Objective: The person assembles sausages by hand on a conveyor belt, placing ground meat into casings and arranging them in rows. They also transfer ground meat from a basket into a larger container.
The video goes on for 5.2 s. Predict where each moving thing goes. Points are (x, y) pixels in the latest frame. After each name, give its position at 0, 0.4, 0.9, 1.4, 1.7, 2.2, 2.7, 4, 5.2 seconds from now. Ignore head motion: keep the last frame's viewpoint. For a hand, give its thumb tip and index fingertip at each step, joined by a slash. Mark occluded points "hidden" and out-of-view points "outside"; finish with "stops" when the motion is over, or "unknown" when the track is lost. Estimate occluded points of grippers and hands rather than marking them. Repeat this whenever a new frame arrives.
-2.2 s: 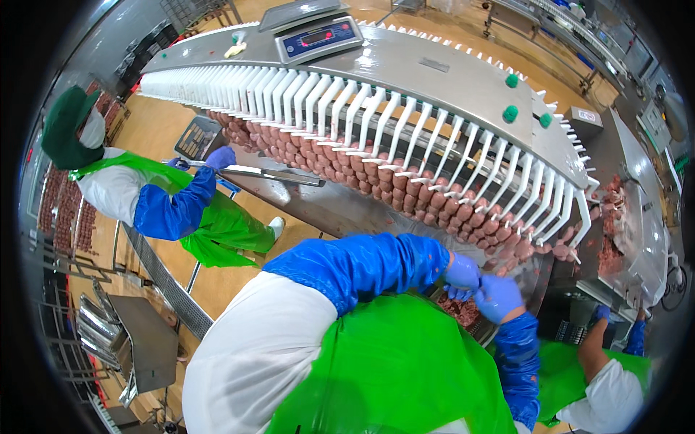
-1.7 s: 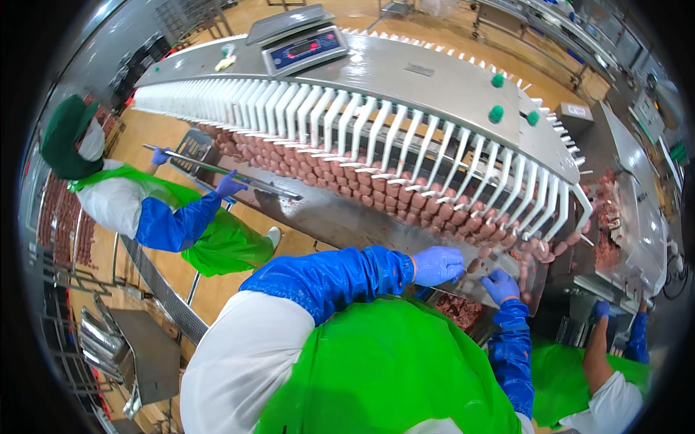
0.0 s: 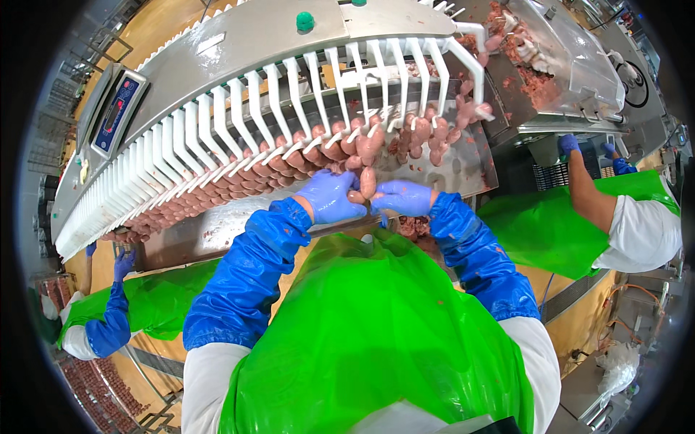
short string of sausage links: hidden hidden hidden (395, 170) (391, 160) (369, 161) (340, 191) (305, 244) (368, 204)
long chain of sausage links: (361, 168) (365, 174) (345, 170) (253, 167) stops
left hand: (368, 203)/(353, 192) (364, 216)/(354, 205) (350, 209)/(335, 205) (398, 206)/(403, 188) (403, 202)/(392, 204) (373, 197)/(374, 198) (298, 224)/(306, 221) (268, 275)/(282, 275) (273, 184)/(273, 200)
right hand: (373, 203)/(372, 210) (372, 184)/(352, 177) (408, 145)/(408, 142) (392, 202)/(387, 193) (409, 201)/(409, 196) (397, 169)/(401, 164) (383, 181)/(378, 181) (347, 225)/(327, 212) (477, 188)/(479, 181)

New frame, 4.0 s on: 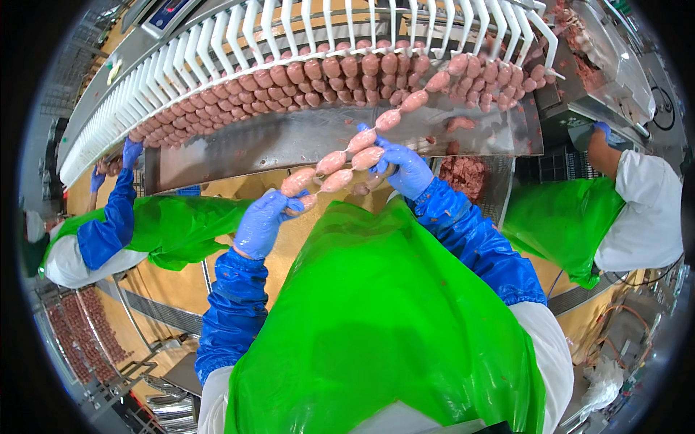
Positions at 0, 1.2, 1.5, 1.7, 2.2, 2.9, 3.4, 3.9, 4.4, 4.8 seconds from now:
short string of sausage links: (332, 168) (395, 144) (418, 146) (435, 134) (438, 101) (449, 117) (449, 102) (450, 104) (431, 125) (390, 125)
left hand: (284, 197)/(300, 201) (317, 84)/(311, 103) (396, 121)/(405, 120) (443, 134)/(442, 129) (455, 82)/(456, 94) (459, 117)/(457, 126) (456, 93)/(458, 93) (452, 91)/(458, 105) (414, 102)/(406, 102) (434, 146)/(433, 148)
right hand: (383, 153)/(361, 140) (509, 156)/(511, 150) (487, 152)/(487, 146) (451, 129)/(439, 108) (479, 147)/(472, 122) (481, 105)/(463, 77) (466, 116)/(445, 98) (485, 104)/(464, 79) (471, 131)/(470, 132) (444, 144)/(445, 145)

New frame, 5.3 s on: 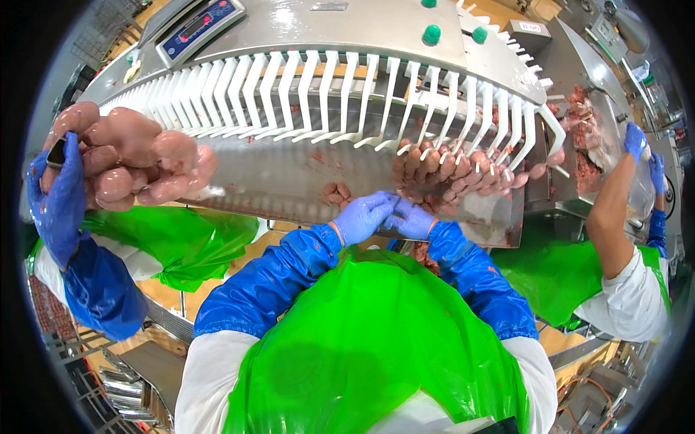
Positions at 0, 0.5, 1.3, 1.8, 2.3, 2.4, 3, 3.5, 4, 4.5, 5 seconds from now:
short string of sausage links: (339, 194) (309, 162) (188, 30) outside (176, 0) stops
long chain of sausage links: (445, 174) (445, 174) (445, 174) (445, 174) (445, 174) (445, 174) (445, 174) (383, 175) (369, 162) (375, 167) (350, 158)
left hand: (387, 209)/(388, 216) (368, 217)/(365, 212) (227, 225)/(223, 207) (210, 243)/(209, 233) (214, 243)/(217, 239) (213, 235)/(216, 233) (240, 208)/(243, 204) (366, 228)/(375, 208) (390, 211)/(382, 214) (339, 201)/(355, 203) (301, 191)/(302, 194)
right hand: (385, 217)/(377, 203) (381, 214)/(386, 216) unknown

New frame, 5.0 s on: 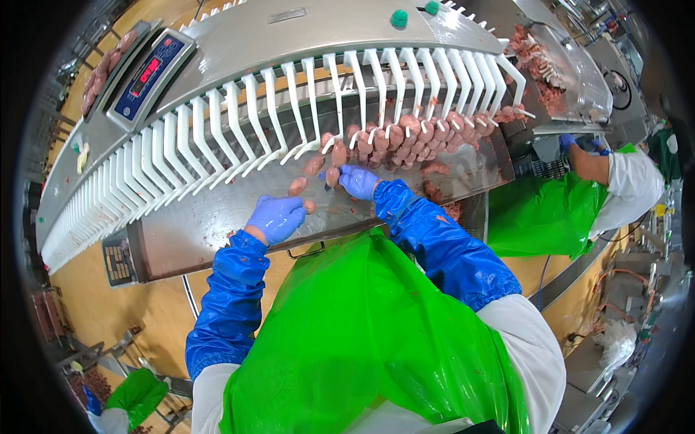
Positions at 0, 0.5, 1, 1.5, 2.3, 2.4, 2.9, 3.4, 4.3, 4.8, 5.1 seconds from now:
long chain of sausage links: (326, 165) (337, 169) (351, 161) (390, 160) (397, 160) (394, 160) (396, 153) (401, 155) (398, 155) (376, 177) (369, 172)
left hand: (302, 213)/(302, 216) (338, 221)/(325, 215) (332, 222)/(329, 197) (391, 228)/(381, 206) (397, 198)/(396, 194) (390, 198)/(390, 195) (424, 203)/(422, 208) (409, 195)/(408, 186) (403, 192)/(401, 202) (382, 228)/(378, 245) (355, 235)/(359, 251)
right hand: (337, 184)/(329, 178) (331, 203)/(317, 206) (378, 158)/(387, 150) (371, 231)/(367, 224) (425, 178)/(414, 173) (424, 174)/(418, 171) (425, 187)/(408, 172) (444, 181)/(428, 167) (437, 182)/(428, 170) (449, 170)/(450, 160) (458, 160)/(462, 148)

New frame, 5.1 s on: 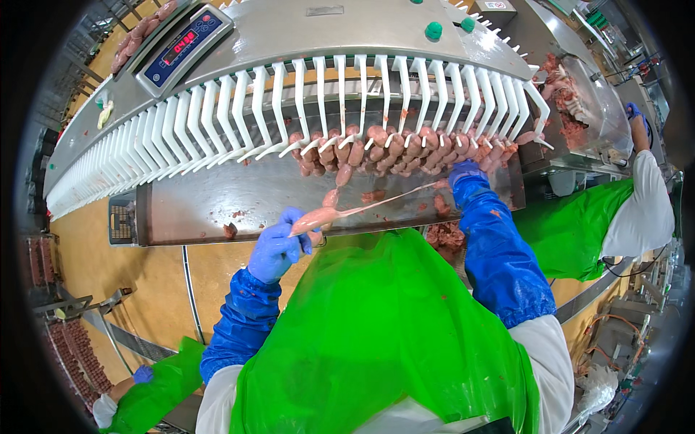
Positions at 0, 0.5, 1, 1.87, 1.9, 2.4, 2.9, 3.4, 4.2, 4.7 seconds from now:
long chain of sausage links: (339, 179) (326, 193) (335, 188) (316, 179) (315, 180) (354, 176) (342, 174) (342, 159) (401, 191) (406, 195)
left hand: (294, 238)/(296, 254) (250, 211)/(264, 230) (306, 200)/(316, 221) (299, 260)/(286, 268) (298, 255)/(285, 263) (359, 202)/(346, 203) (360, 221)/(353, 210) (354, 203)/(344, 185) (337, 178)/(336, 184) (349, 173)/(340, 167)
right hand: (448, 181)/(456, 169) (425, 197)/(435, 185) (345, 203)/(334, 186) (333, 180)/(326, 182) (334, 185)/(327, 188) (364, 201)/(356, 210) (345, 193)/(329, 187) (355, 167)/(359, 161) (461, 204)/(460, 200) (484, 209)/(484, 212)

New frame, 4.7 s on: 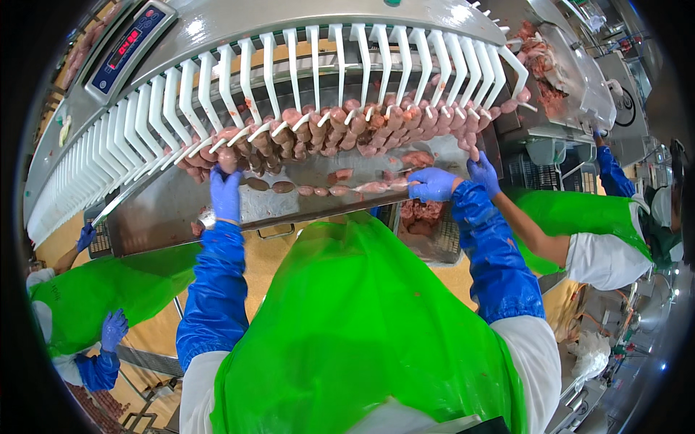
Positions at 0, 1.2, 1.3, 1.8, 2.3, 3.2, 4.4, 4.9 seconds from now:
long chain of sausage links: (304, 184) (302, 161) (303, 161) (275, 183) (254, 167) (285, 195) (230, 150) (240, 141)
left hand: (240, 170)/(234, 165) (285, 180)/(289, 177) (297, 182)/(304, 179) (272, 201)/(273, 205) (237, 174)/(252, 167) (275, 201)/(279, 209) (238, 155)/(228, 144) (239, 162)/(228, 154)
right hand: (409, 190)/(412, 194) (411, 184)/(411, 175) (361, 191)/(351, 174) (290, 186)/(276, 167) (298, 191)/(281, 170) (302, 210)/(303, 197) (223, 143)/(234, 136) (245, 151)/(246, 142)

